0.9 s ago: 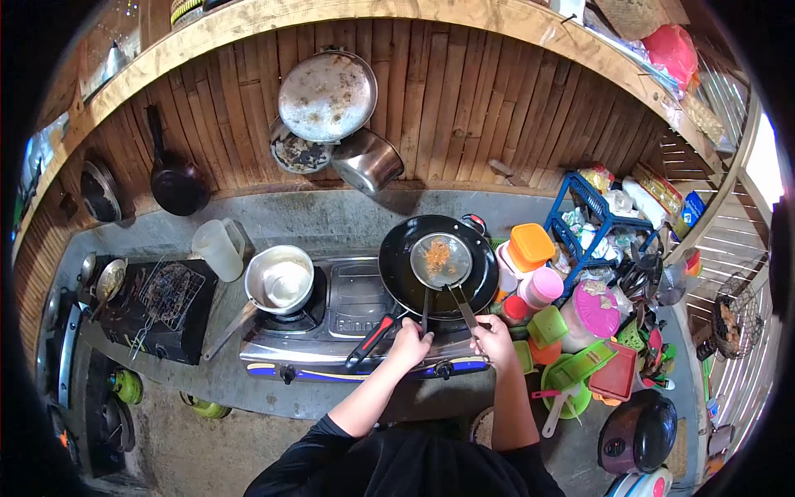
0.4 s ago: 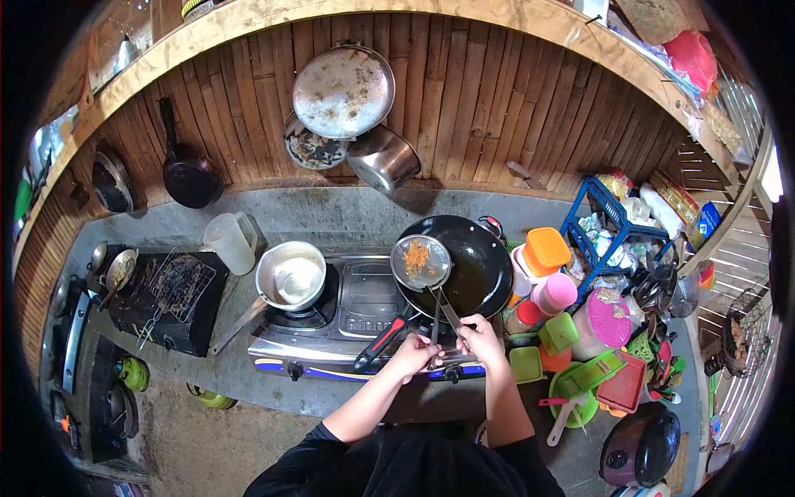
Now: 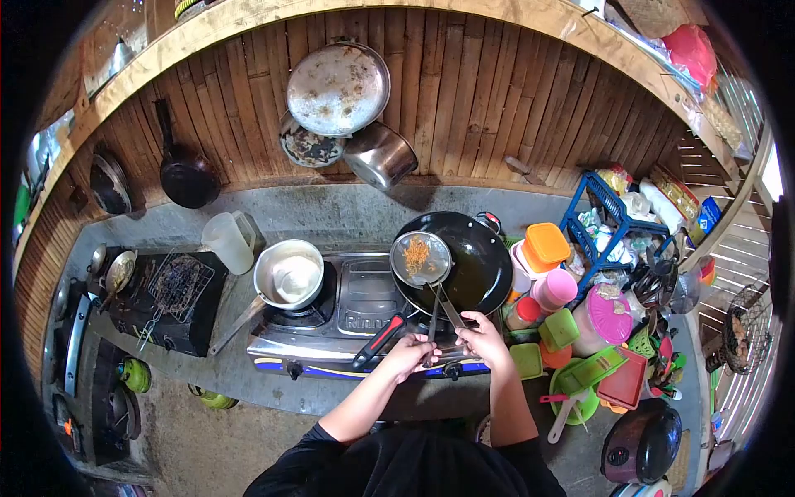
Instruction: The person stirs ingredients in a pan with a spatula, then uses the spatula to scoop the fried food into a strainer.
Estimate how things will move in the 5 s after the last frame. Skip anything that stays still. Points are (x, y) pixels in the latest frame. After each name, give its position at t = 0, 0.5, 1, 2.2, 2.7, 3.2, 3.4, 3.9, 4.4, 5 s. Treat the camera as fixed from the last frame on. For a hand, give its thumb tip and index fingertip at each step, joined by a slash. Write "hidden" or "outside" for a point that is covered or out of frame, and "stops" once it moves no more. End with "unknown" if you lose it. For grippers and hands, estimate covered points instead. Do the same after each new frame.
metal mesh strainer: (421, 263) (427, 262) (419, 262) (420, 263) (424, 266) (424, 265) (425, 264) (423, 263) (419, 256) (438, 248)
long-handled metal spatula: (435, 312) (436, 312) (423, 308) (422, 311) (439, 320) (458, 316) (454, 314) (469, 309) (469, 309) (470, 302)
left hand: (433, 345)/(429, 339) (432, 346)/(435, 346) (409, 338)/(411, 336) (404, 340)/(409, 336) (437, 356)/(438, 353) (479, 353)/(479, 352) (483, 346)/(487, 347) (459, 360)/(468, 363) (429, 340)/(434, 347) (408, 324)/(414, 330)
right hand: (457, 330)/(461, 316) (460, 329)/(462, 322) (463, 324)/(466, 323) (461, 330)/(461, 317) (471, 330)/(468, 318) (477, 332)/(472, 322) (472, 331)/(466, 323) (451, 338)/(446, 332) (435, 345)/(439, 338) (497, 342)/(500, 341)

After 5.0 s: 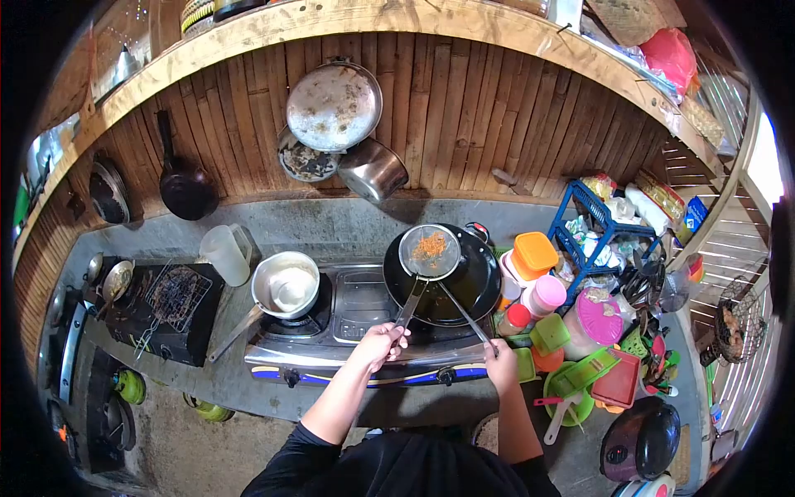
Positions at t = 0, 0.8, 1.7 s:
long-handled metal spatula: (461, 308) (474, 298) (469, 297)
right hand: (488, 346)/(491, 345) (501, 323)/(513, 310) (504, 322)/(501, 318)

